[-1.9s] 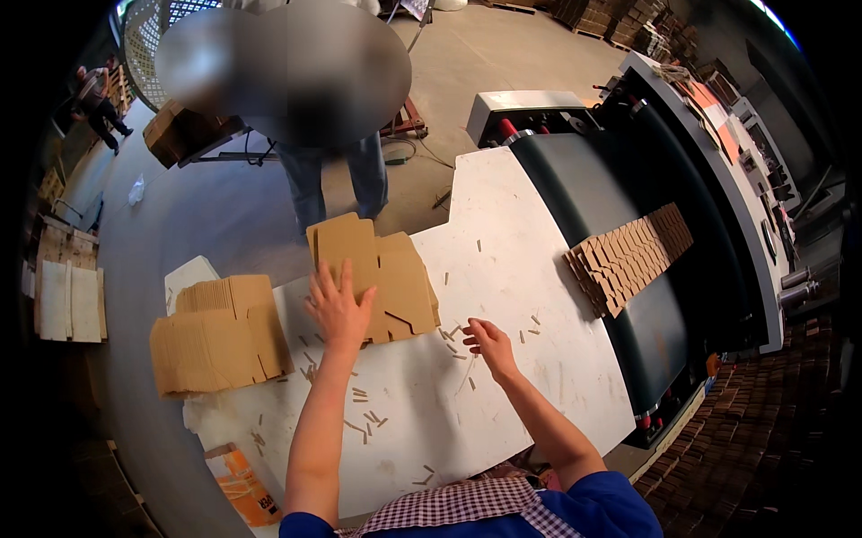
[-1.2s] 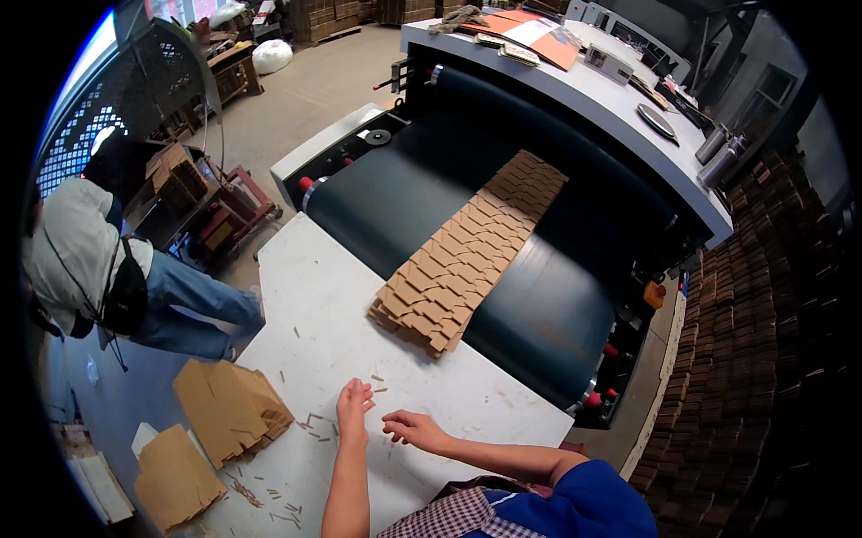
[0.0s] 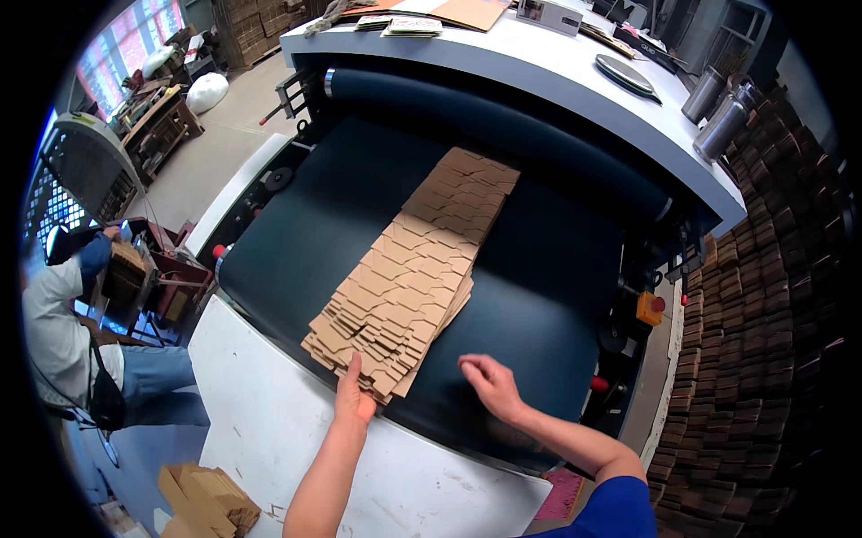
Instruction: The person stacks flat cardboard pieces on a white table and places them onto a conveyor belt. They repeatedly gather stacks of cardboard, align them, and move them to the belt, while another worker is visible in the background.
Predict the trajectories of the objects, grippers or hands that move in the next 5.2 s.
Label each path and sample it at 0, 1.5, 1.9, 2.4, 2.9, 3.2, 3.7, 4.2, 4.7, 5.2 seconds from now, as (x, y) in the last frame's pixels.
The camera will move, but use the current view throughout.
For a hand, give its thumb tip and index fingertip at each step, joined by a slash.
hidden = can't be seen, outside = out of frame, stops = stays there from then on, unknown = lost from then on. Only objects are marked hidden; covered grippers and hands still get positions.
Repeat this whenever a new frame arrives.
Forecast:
stack of flat brown cardboard blanks: (411, 276) (413, 302) (400, 320) (395, 329) (402, 320) (392, 358) (354, 532) (372, 535) outside outside
left hand: (357, 354)/(362, 345) (360, 385)/(362, 375) (348, 395)/(348, 383) (356, 393)/(354, 381) (363, 367)/(364, 357) (374, 414)/(363, 396) outside outside/(296, 514) outside/(392, 534) outside
right hand: (466, 368)/(464, 360) (430, 259)/(466, 229) (467, 230)/(480, 204) (450, 237)/(455, 224) (413, 211)/(441, 223) (370, 277)/(402, 280) (344, 537)/(324, 499) (390, 518)/(392, 508) outside/(400, 530) outside

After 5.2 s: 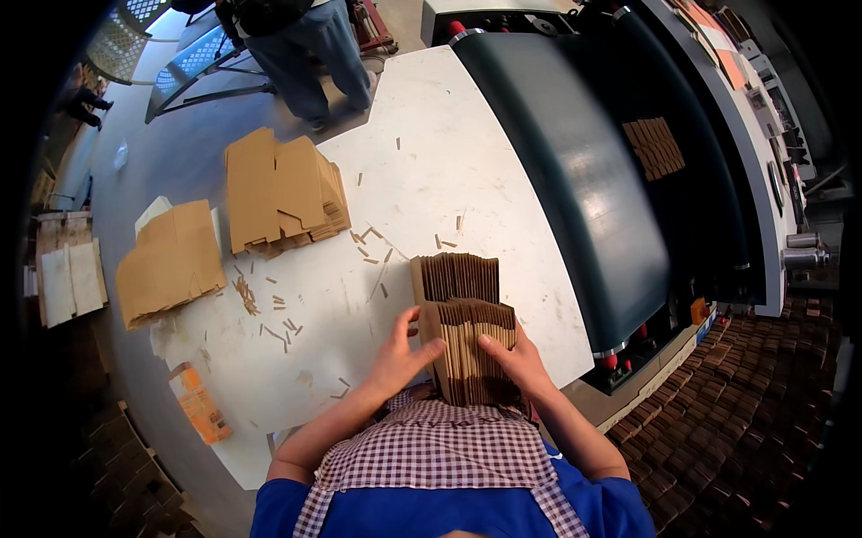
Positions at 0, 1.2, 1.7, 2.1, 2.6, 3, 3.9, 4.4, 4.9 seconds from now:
stack of flat brown cardboard blanks: (466, 327) (458, 298) (443, 302) (447, 299) (441, 301) (385, 315) (235, 171) (252, 169) (256, 160)
left hand: (443, 344)/(416, 308) (476, 316)/(477, 300) (476, 333)/(478, 312) (478, 319)/(479, 297) (448, 315)/(446, 293) (353, 332)/(348, 316) (243, 160)/(217, 145) (260, 166)/(243, 154) (250, 173)/(226, 152)
right hand: (485, 333)/(490, 314) (522, 290)/(521, 286) (477, 309)/(475, 289) (499, 291)/(505, 269) (510, 292)/(502, 300) (413, 325)/(423, 312) (334, 140)/(289, 156) (324, 154)/(328, 165) (307, 150)/(324, 154)

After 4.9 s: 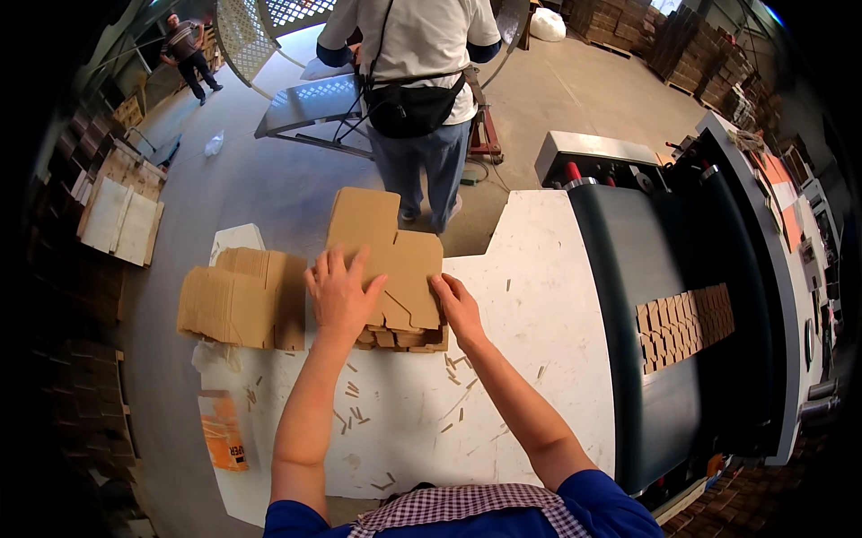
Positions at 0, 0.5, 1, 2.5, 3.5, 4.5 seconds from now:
stack of flat brown cardboard blanks: (384, 265) (382, 266) (394, 268) (447, 295) (374, 267) (365, 273)
stack of flat brown cardboard blanks: (393, 323) (393, 323) (394, 320) (377, 307) (300, 270) (289, 275)
left hand: (379, 279)/(361, 247) (346, 265)/(352, 266) (358, 269)/(358, 268) (336, 309)/(340, 297) (276, 231)/(293, 241) (404, 375)/(416, 373)
right hand: (435, 276)/(442, 278) (445, 269)/(437, 280) (448, 268)/(438, 276) (484, 268)/(470, 286) (410, 253)/(415, 259) (464, 374)/(463, 372)

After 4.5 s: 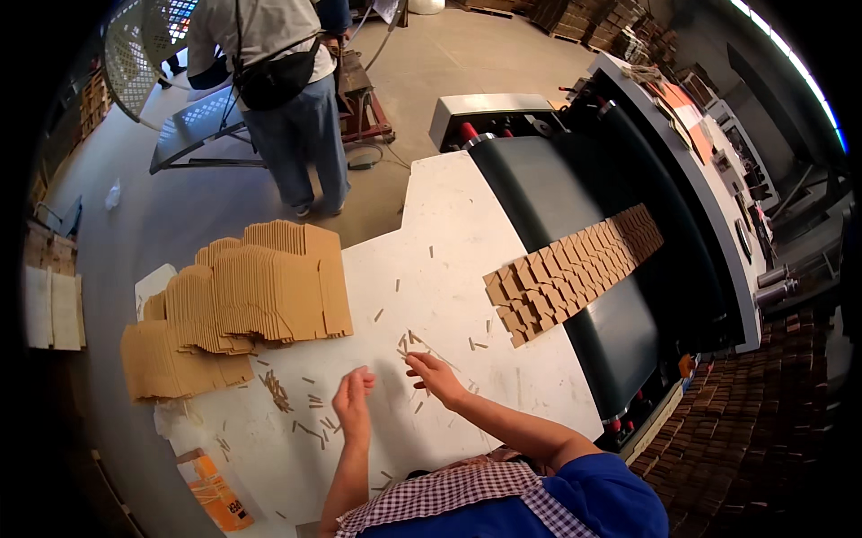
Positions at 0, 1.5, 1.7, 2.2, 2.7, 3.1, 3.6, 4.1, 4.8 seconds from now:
fanned stack of brown cardboard blanks: (168, 360) (168, 360) (168, 360) (168, 360) (168, 360) (171, 356) (169, 356) (162, 369) (189, 364)
left hand: (353, 376)/(364, 370) (517, 333)/(514, 335) (442, 418)/(441, 419) (365, 448)/(370, 445) (200, 426)/(194, 420) (136, 385)/(138, 377) (139, 381)/(144, 368) (132, 395)/(135, 390) (409, 396)/(417, 400)
right hand: (409, 358)/(407, 355) (533, 370)/(521, 376) (515, 368)/(505, 374) (420, 429)/(414, 431) (329, 421)/(339, 409) (242, 359)/(255, 345) (218, 371)/(238, 346) (218, 379)/(240, 352) (450, 458)/(453, 456)

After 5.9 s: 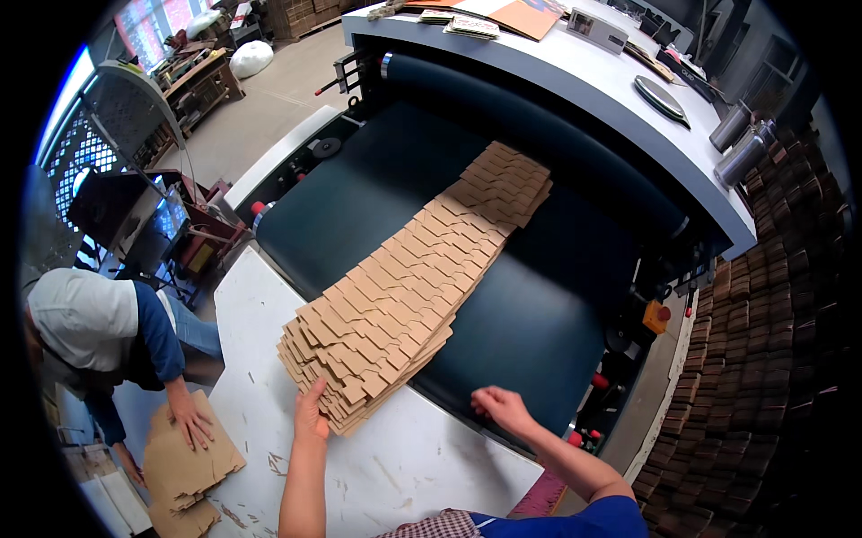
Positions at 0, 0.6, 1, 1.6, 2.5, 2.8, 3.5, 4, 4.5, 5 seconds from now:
stack of flat brown cardboard blanks: (411, 289) (415, 278) (378, 359) (312, 417) (341, 518) (360, 520) (331, 509) outside outside outside
left hand: (325, 378)/(321, 364) (384, 323)/(381, 313) (320, 435)/(316, 419) (326, 468)/(297, 446) (279, 489)/(343, 477) (331, 514)/(379, 495) (320, 526)/(310, 508) outside outside outside
right hand: (479, 391)/(476, 394) (455, 225)/(482, 214) (433, 271)/(452, 267) (332, 355)/(342, 340) (371, 514)/(370, 486) (383, 514)/(390, 497) (331, 512)/(347, 496) outside/(281, 531) outside outside

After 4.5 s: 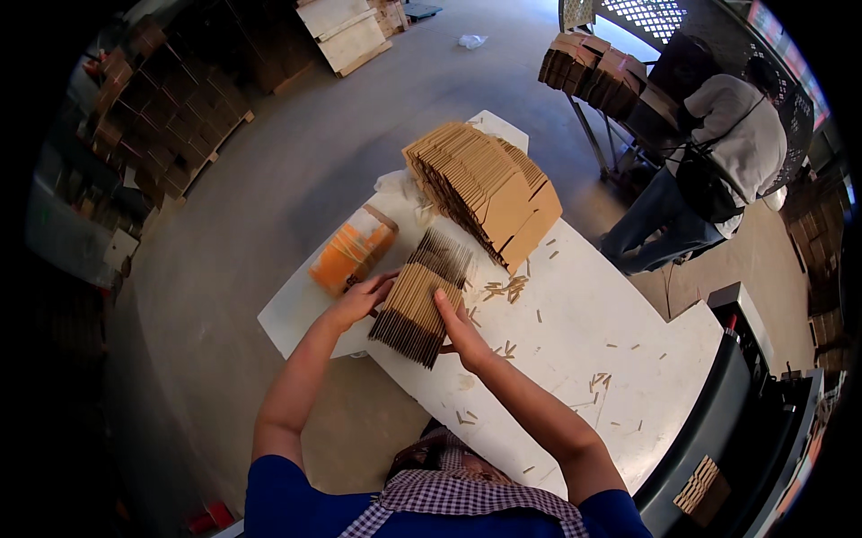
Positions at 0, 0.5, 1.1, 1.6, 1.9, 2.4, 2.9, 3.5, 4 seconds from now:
stack of flat brown cardboard blanks: (423, 296) (373, 271) (391, 273) (378, 274) (393, 278) (479, 349) (592, 259) (601, 275) (615, 293)
left hand: (392, 281)/(400, 274) (332, 218)/(333, 221) (424, 202)/(414, 189) (319, 212)/(324, 233) (350, 245)/(357, 255) (455, 329)/(460, 324) (583, 233)/(582, 236) (596, 267)/(593, 250) (627, 325)/(632, 301)
right hand: (441, 291)/(450, 289) (394, 284)/(413, 285) (460, 300)/(471, 304) (448, 303)/(456, 303) (423, 291)/(435, 286) (518, 360)/(518, 348) (625, 278)/(604, 274) (645, 296)/(622, 288) (659, 342)/(655, 344)

